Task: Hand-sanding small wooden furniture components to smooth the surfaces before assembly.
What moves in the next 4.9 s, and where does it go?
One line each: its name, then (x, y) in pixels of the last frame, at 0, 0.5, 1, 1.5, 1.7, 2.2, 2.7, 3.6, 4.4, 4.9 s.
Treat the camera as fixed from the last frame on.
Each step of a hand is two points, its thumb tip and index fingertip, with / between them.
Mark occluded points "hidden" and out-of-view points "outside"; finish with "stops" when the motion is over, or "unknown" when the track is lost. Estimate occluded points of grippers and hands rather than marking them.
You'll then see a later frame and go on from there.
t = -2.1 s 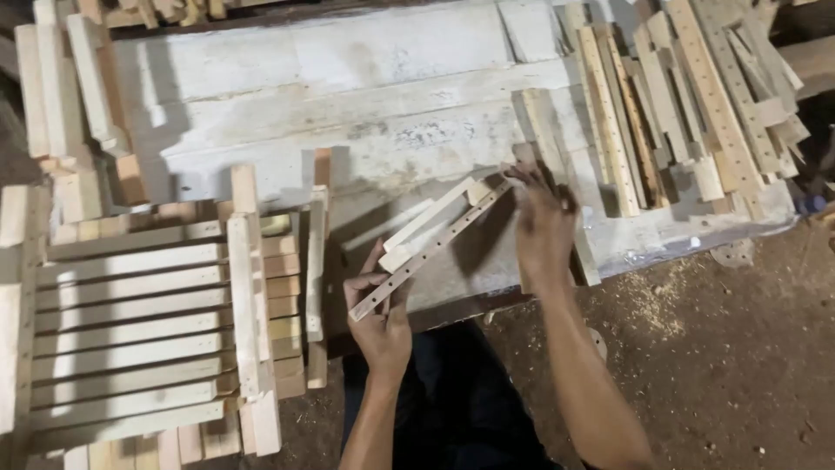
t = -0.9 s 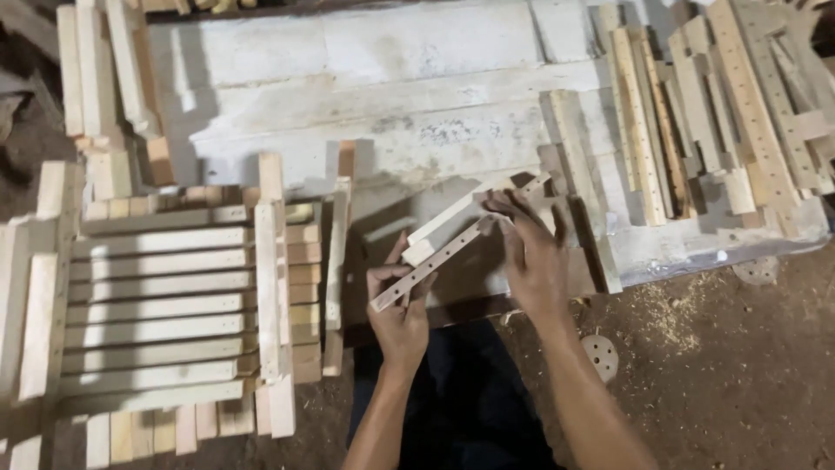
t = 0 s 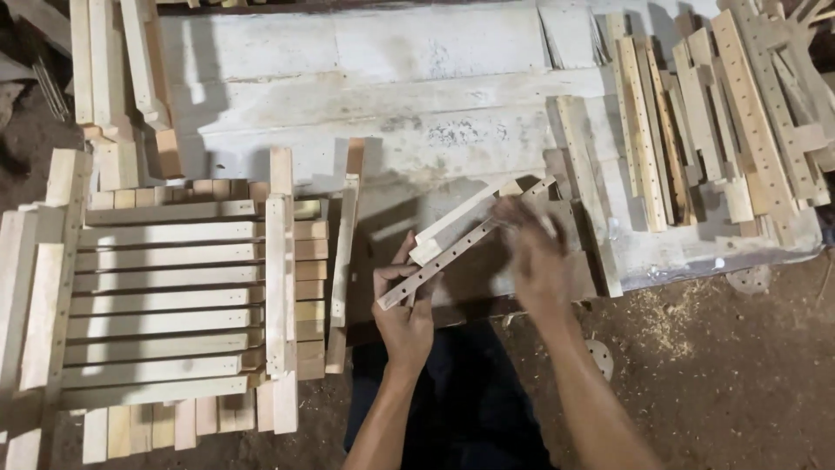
folded sandpaper piece: (509, 215) (530, 196) (458, 240) (496, 207) (483, 196) (464, 223) (516, 173) (505, 206) (498, 214) (485, 225)
left hand: (436, 275)/(420, 278) (434, 272)/(415, 274) (441, 270)/(422, 252) (433, 270)/(436, 264) (424, 268)/(427, 261) (425, 256)/(429, 266) (430, 255)/(437, 273) (434, 251)/(440, 262) (432, 272)/(423, 253) (429, 269)/(424, 249)
right hand: (514, 240)/(500, 231) (536, 220)/(524, 215) (467, 259)/(445, 236) (504, 220)/(488, 199) (481, 221)/(467, 196) (464, 237)/(448, 220) (529, 183)/(509, 160) (498, 230)/(482, 223) (513, 233)/(496, 245) (509, 240)/(485, 231)

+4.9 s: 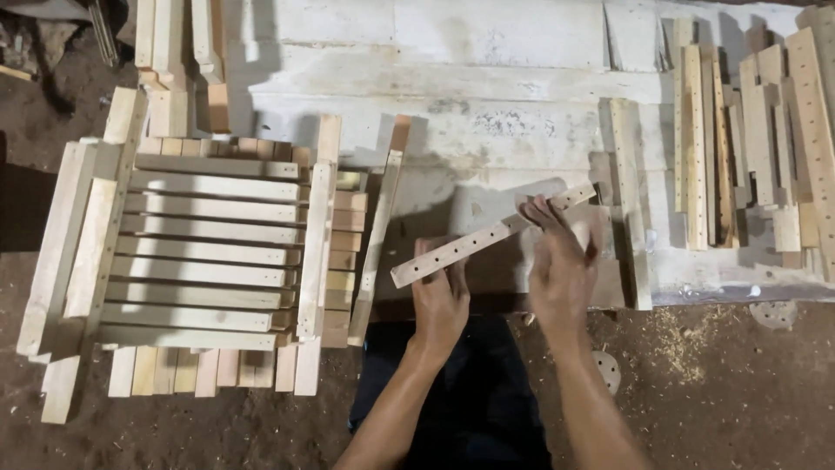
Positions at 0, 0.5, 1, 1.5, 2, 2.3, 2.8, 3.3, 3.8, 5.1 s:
perforated wooden rail with short bar on blocks: (493, 235) (490, 237) (491, 236) (487, 231) (490, 230) (493, 221) (480, 221) (481, 220) (478, 222) (489, 228)
folded sandpaper piece: (527, 219) (567, 204) (567, 204) (565, 196) (548, 202) (549, 183) (511, 201) (535, 183) (550, 168) (526, 208)
left hand: (461, 257)/(459, 237) (466, 260)/(467, 244) (463, 255)/(451, 237) (464, 255)/(445, 233) (472, 250)/(465, 233) (483, 253)/(435, 215) (480, 264)/(435, 230) (483, 264)/(444, 229) (477, 263)/(443, 227) (475, 271)/(460, 270)
right hand: (549, 238)/(526, 226) (586, 219)/(566, 204) (579, 214)/(563, 194) (572, 210)/(565, 198) (546, 217)/(529, 209) (546, 200)/(533, 180) (506, 226)/(492, 210) (529, 207)/(520, 185) (545, 195)/(534, 176) (533, 232)/(524, 229)

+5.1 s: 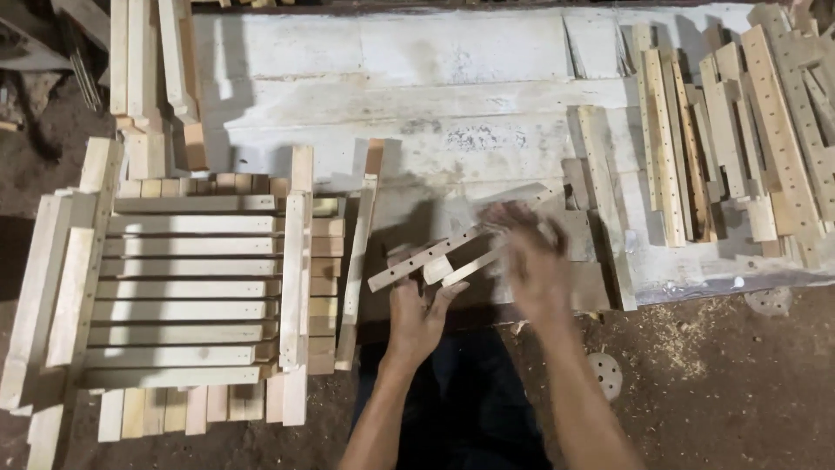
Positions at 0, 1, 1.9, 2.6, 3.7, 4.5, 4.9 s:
folded sandpaper piece: (496, 217) (509, 208) (543, 195) (503, 234) (494, 256) (451, 283) (477, 260)
left hand: (452, 284)/(438, 285) (457, 293)/(453, 293) (457, 283)/(452, 269) (456, 284)/(427, 251) (455, 285)/(425, 255) (422, 281)/(423, 261) (452, 284)/(428, 255)
right hand: (505, 240)/(496, 238) (504, 228)/(504, 203) (545, 203)/(536, 178) (536, 259)/(507, 244) (517, 271)/(498, 252) (463, 304)/(442, 297) (494, 277)/(472, 266)

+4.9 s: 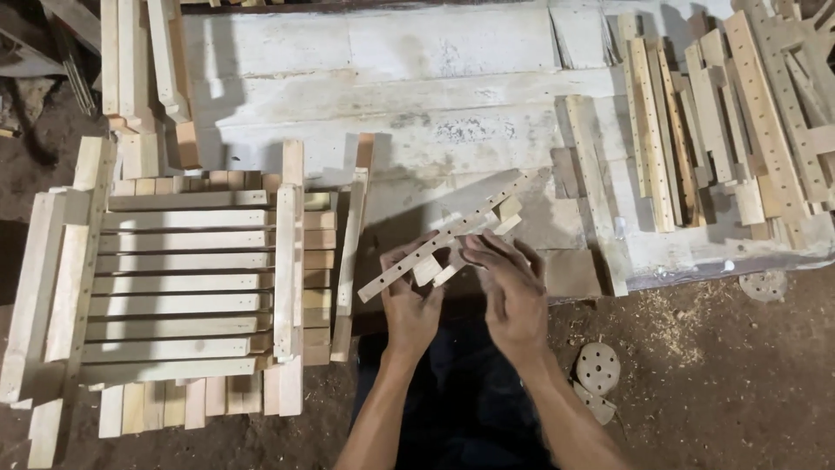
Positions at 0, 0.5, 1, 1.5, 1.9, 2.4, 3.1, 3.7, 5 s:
perforated wooden rail with short bar on blocks: (449, 235) (442, 235) (445, 232) (440, 236) (439, 229) (437, 233) (440, 230) (416, 233) (382, 90)
folded sandpaper piece: (470, 248) (469, 250) (466, 248) (490, 234) (452, 252) (477, 238) (474, 238) (547, 240) (389, 77)
left hand: (446, 273)/(422, 245) (442, 265)/(414, 247) (439, 268)/(414, 247) (447, 271)/(421, 246) (446, 271)/(410, 244) (441, 273)/(417, 241) (440, 273)/(414, 242) (446, 252)/(402, 220) (376, 46)/(363, 39)
right hand: (487, 266)/(465, 254) (485, 270)/(468, 253) (478, 268)/(461, 254) (495, 243)/(480, 227) (461, 269)/(441, 257) (484, 259)/(480, 247) (479, 258)/(470, 249) (539, 242)/(519, 258) (364, 83)/(379, 85)

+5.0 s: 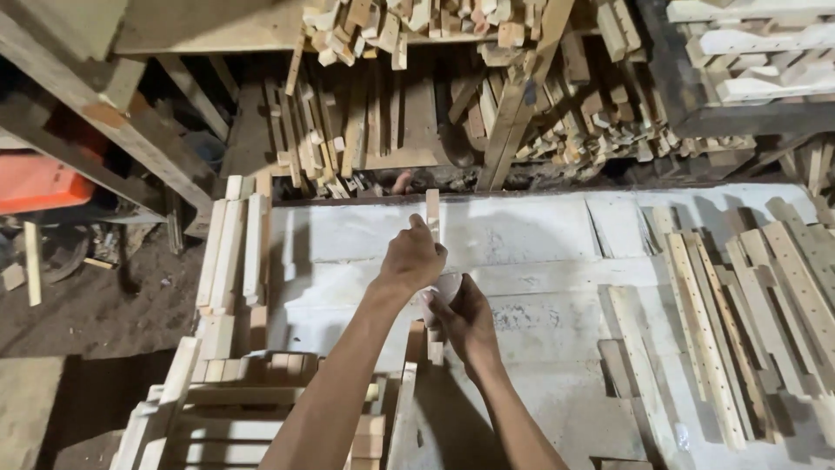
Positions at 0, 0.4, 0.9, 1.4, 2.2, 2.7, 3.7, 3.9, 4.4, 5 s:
perforated wooden rail with short bar on blocks: (434, 268) (431, 269) (439, 275) (463, 276) stops
folded sandpaper piece: (446, 287) (442, 278) (503, 345) (592, 417) (832, 365) (779, 342) (782, 354) (766, 364) (735, 376) (715, 374)
wide pinkish perforated wooden rail: (806, 307) (806, 307) (806, 307) (806, 307) (806, 307) (806, 307) (795, 287) (767, 291) (725, 278) (708, 277)
long pale perforated wooden rail with bar: hidden hidden hidden hidden hidden hidden hidden hidden (712, 304) (703, 323)
left hand: (433, 245)/(421, 233) (436, 242)/(420, 226) (502, 291)/(468, 257) (619, 412)/(582, 388) (828, 359)/(749, 331) (757, 332)/(725, 307) (768, 346)/(738, 332) (759, 355)/(704, 334) (736, 369)/(673, 345) (713, 372)/(646, 341)
right hand: (424, 293)/(437, 292) (422, 280)/(434, 283) (487, 347)/(497, 333) (582, 429)/(583, 423) outside outside outside (824, 316)/outside (751, 336)/(802, 328) (759, 401)/(806, 316)

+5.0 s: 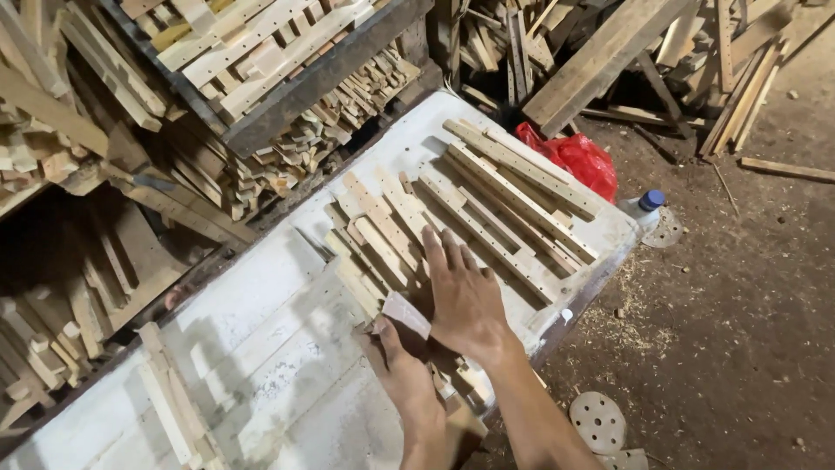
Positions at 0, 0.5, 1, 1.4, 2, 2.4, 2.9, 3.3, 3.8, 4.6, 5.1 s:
folded sandpaper piece: (406, 316) (404, 327) (411, 334) (408, 335) (405, 335) (425, 352) (424, 400) (379, 382) (358, 423) (356, 465) outside
yellowish perforated wooden rail with blocks: (359, 281) (359, 281) (359, 281) (359, 281) (359, 281) (359, 281) (359, 281) (362, 304) (341, 322) (330, 463) (342, 457)
wide pinkish perforated wooden rail: (389, 228) (396, 227) (412, 209) (420, 199) (460, 205) (486, 216) stops
left hand: (384, 326)/(353, 328) (375, 327)/(351, 333) (381, 325)/(344, 325) (380, 326)/(345, 321) (374, 332)/(373, 325) (395, 350)/(397, 347) (373, 402)/(379, 392) (350, 316)/(335, 319) (316, 341)/(309, 333) outside/(312, 459) outside
right hand: (454, 306)/(428, 224) (411, 278)/(442, 220) (424, 271)/(457, 228) (430, 267)/(461, 218) (450, 246)/(461, 214) (439, 299)/(440, 272) (422, 382)/(417, 374) (371, 369)/(387, 359) (358, 400)/(375, 396) outside/(365, 446) outside

